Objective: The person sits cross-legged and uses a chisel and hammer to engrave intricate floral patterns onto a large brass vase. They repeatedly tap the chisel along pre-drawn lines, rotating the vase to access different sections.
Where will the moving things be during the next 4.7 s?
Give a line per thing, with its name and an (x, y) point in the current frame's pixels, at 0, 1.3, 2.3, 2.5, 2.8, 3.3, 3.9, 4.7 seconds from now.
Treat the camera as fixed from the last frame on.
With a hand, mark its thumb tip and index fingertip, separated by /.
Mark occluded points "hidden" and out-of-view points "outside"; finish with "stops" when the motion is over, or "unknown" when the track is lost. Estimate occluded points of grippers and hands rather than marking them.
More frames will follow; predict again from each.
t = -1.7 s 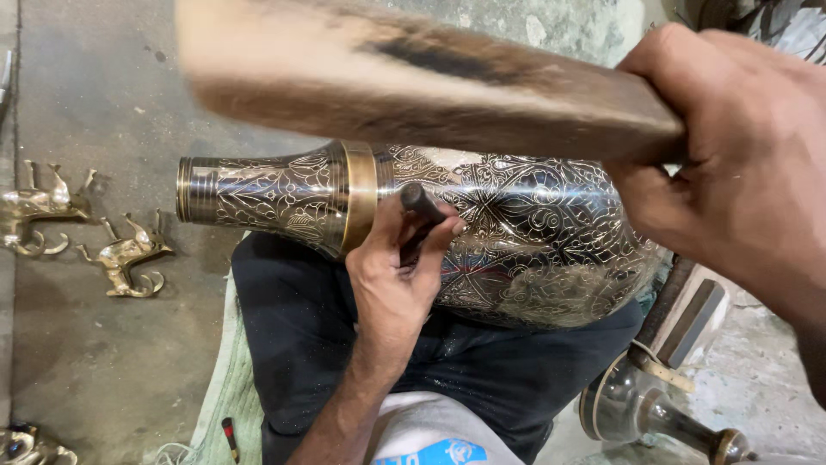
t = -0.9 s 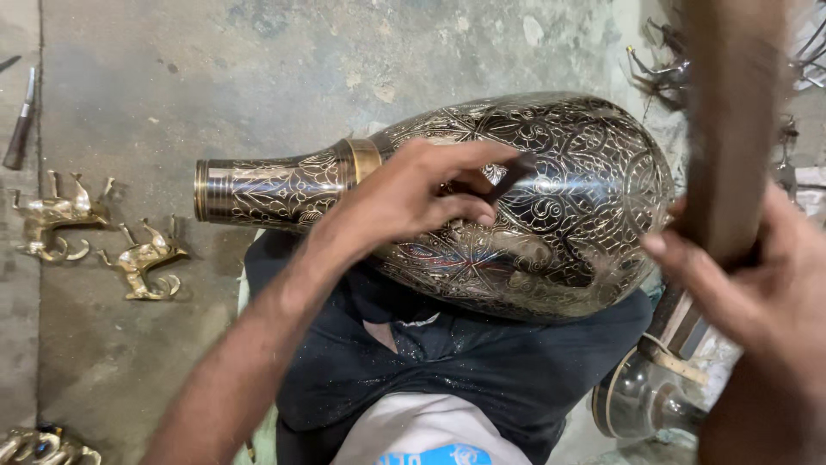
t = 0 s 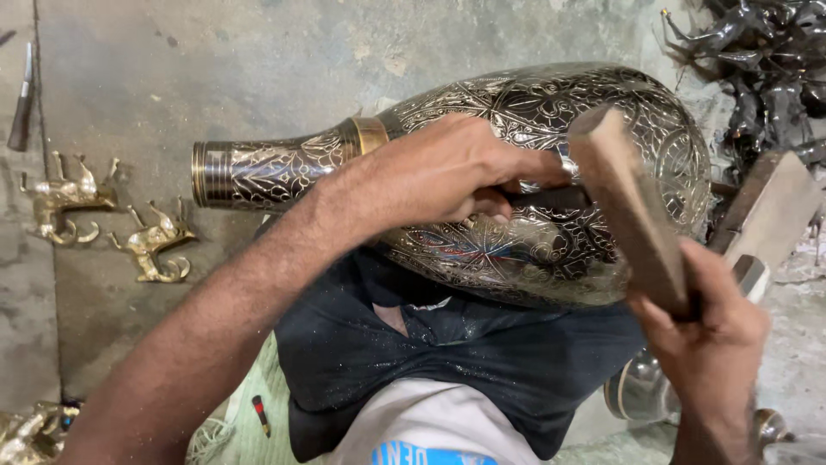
large engraved brass vase: (503, 187) (503, 187) (486, 178) (490, 175) (480, 176) (487, 164) (504, 163) (504, 163)
dark metal engraving chisel: (545, 198) (109, 116) (91, 164) (77, 163) (115, 174) (113, 157) (153, 183) (499, 133)
flat wooden mallet stick: (632, 213) (504, 364) (479, 349) (479, 349) (479, 349) (479, 349) (479, 349) (770, 337)
left hand: (511, 222)/(571, 180) (185, 127)/(128, 105) outside/(106, 159) outside/(83, 152) (35, 140)/(101, 146) (162, 129)/(143, 150) (194, 197)/(151, 155) (499, 179)/(491, 97)
right hand: (640, 284)/(666, 268) (546, 396)/(531, 362) (682, 196)/(671, 186) (684, 198)/(668, 189) (689, 203)/(670, 194) (673, 195)/(668, 185) (551, 345)/(550, 334) (676, 395)/(669, 351)

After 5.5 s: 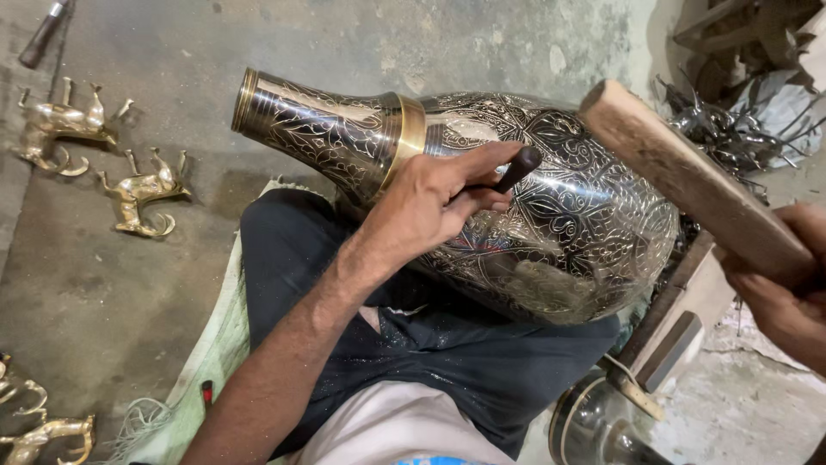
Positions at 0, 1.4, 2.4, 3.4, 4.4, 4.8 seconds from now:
dark metal engraving chisel: (508, 174) (514, 180) (506, 173) (496, 174) (491, 170) (486, 170)
flat wooden mallet stick: (697, 183) (628, 176) (709, 158) (620, 152) (707, 132) (554, 121)
left hand: (490, 195)/(519, 150) (502, 194)/(523, 148) (500, 203)/(506, 149) (493, 196)/(497, 142) (484, 192)/(491, 148) (481, 187)/(486, 153)
right hand: (714, 263)/(725, 233) (703, 232)/(716, 209) (696, 227)/(701, 202) (692, 224)/(700, 186) (652, 177)/(658, 145) (653, 201)/(660, 178)

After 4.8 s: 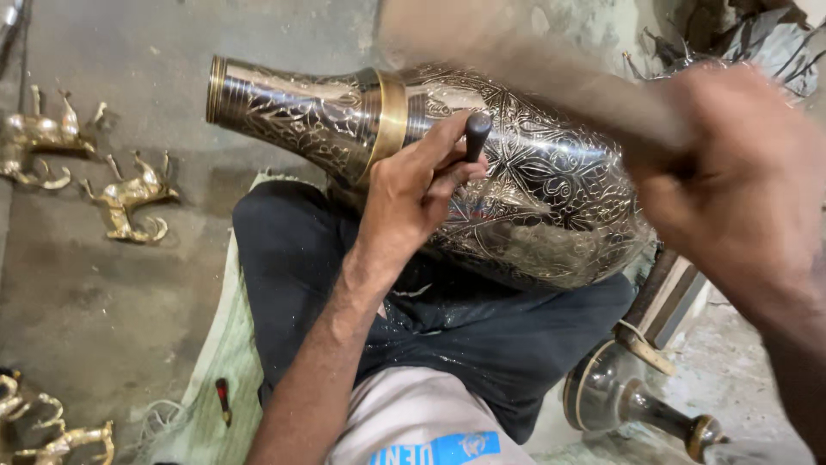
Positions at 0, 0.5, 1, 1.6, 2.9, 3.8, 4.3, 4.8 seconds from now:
dark metal engraving chisel: (474, 142) (467, 143) (466, 142) (467, 141) (427, 145) (558, 185) stops
flat wooden mallet stick: (542, 78) (567, 63) (594, 69) (514, 111) (501, 112) (621, 228) (688, 241) (622, 242)
left hand: (470, 161)/(471, 124) (470, 158)/(468, 108) (468, 158)/(464, 110) (465, 158)/(461, 110) (451, 151)/(435, 118) (521, 171)/(582, 165) (526, 167)/(580, 163) (508, 177)/(569, 166)
right hand: (654, 159)/(661, 134) (660, 147)/(655, 121) (637, 130)/(657, 106) (646, 149)/(672, 149) (645, 162)/(658, 150) (588, 293)/(622, 266) (598, 284)/(622, 278) (592, 272)/(608, 285)

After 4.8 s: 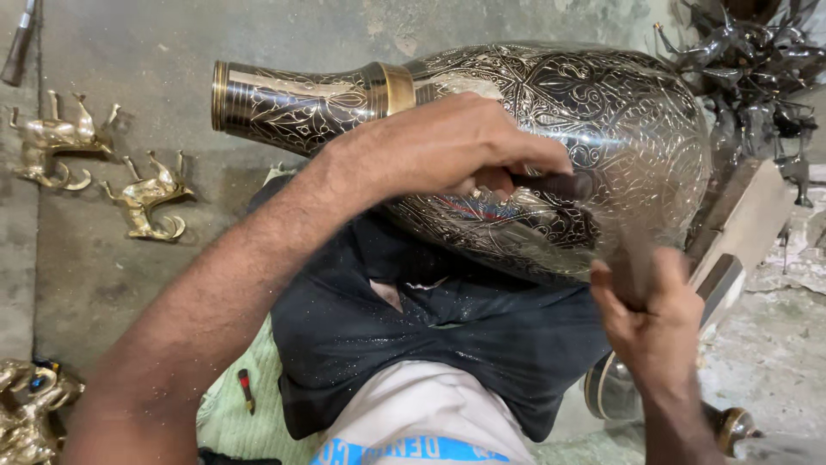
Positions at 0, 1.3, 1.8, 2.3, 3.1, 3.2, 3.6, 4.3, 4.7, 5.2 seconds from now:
dark metal engraving chisel: (551, 183) (563, 108) (557, 109) (554, 106) (553, 113) (550, 110) (547, 115) (543, 120) stops
flat wooden mallet stick: (632, 239) (804, 97) (756, 74) (682, 84) (677, 77) (665, 83) (776, 48) (686, 69) (679, 63) (728, 65)
left hand: (505, 178)/(569, 164) (540, 141)/(575, 73) (541, 136)/(572, 75) (536, 137)/(566, 76) (535, 146)/(559, 84) (533, 149)/(553, 88) (532, 148)/(552, 92) (534, 152)/(554, 98) (531, 152)/(547, 97) (528, 155)/(547, 99)
right hand: (601, 272)/(617, 285) (728, 188)/(738, 182) (727, 153)/(749, 146) (729, 153)/(743, 144) (726, 148)/(739, 129) (728, 143)/(741, 125) (711, 141)/(727, 128) (701, 150)/(727, 108) (691, 150)/(712, 120) (684, 143)/(706, 129)

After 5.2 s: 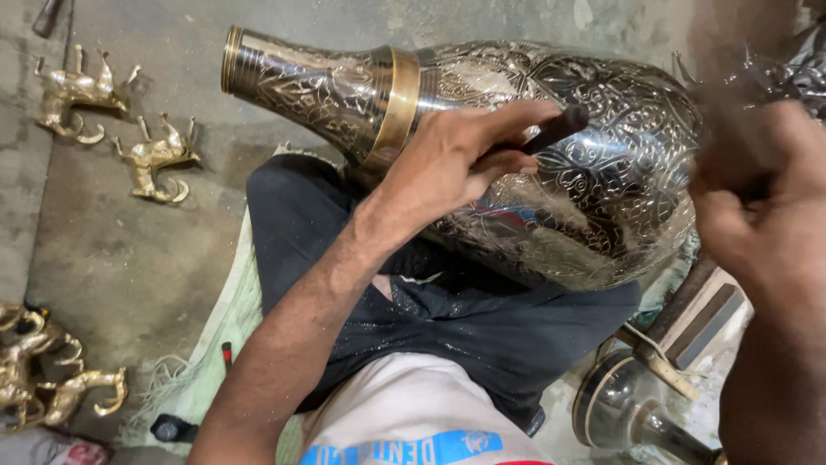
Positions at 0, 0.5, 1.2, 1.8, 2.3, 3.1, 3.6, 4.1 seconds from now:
dark metal engraving chisel: (549, 133) (541, 133) (530, 139) (523, 141) (515, 144) (503, 140) (462, 165) (489, 148)
flat wooden mallet stick: (736, 97) (665, 105) (747, 113) (789, 100) (622, 129) (613, 117) (585, 136) (682, 81)
left hand: (537, 164)/(560, 112) (529, 160)/(548, 114) (522, 164)/(538, 116) (521, 164)/(534, 112) (513, 164)/(525, 113) (501, 166)/(507, 128) (496, 162)/(501, 134) (497, 169)/(499, 133)
right hand: (689, 168)/(711, 156) (716, 169)/(725, 156) (710, 173)/(734, 149) (719, 172)/(737, 160) (730, 195)/(714, 147) (701, 160)/(723, 143) (709, 163)/(727, 157) (689, 144)/(692, 140)

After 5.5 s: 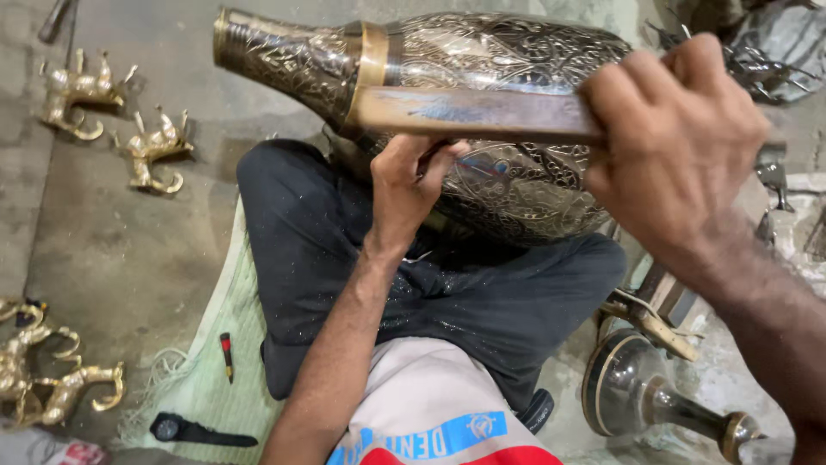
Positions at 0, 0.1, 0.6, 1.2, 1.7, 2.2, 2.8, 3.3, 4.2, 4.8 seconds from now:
large engraved brass vase: (465, 119) (465, 119) (465, 119) (465, 119) (456, 89) (472, 112) (471, 119) (491, 132) (525, 143) (562, 143)
dark metal engraving chisel: (427, 155) (439, 139) (309, 113) (231, 128) (304, 138) hidden hidden hidden (335, 226) (281, 116)
flat wooden mallet stick: (497, 114) (508, 74) (501, 236) (460, 346) stops
left hand: (459, 143)/(457, 122) (456, 145)/(456, 122) (343, 117)/(336, 115) (286, 123)/(243, 110) (346, 121)/(310, 81) (437, 152)/(437, 116) (392, 129)/(383, 109) (379, 143)/(375, 122) (344, 220)/(337, 203) (308, 101)/(290, 108)
right hand: (621, 107)/(619, 101) (611, 96)/(624, 94) (614, 255)/(603, 234) (619, 258)/(631, 244) (571, 186)/(579, 192) (609, 169)/(591, 171) (558, 170)/(540, 165) (589, 167)/(568, 159) (636, 167)/(614, 154) (641, 155)/(619, 139)

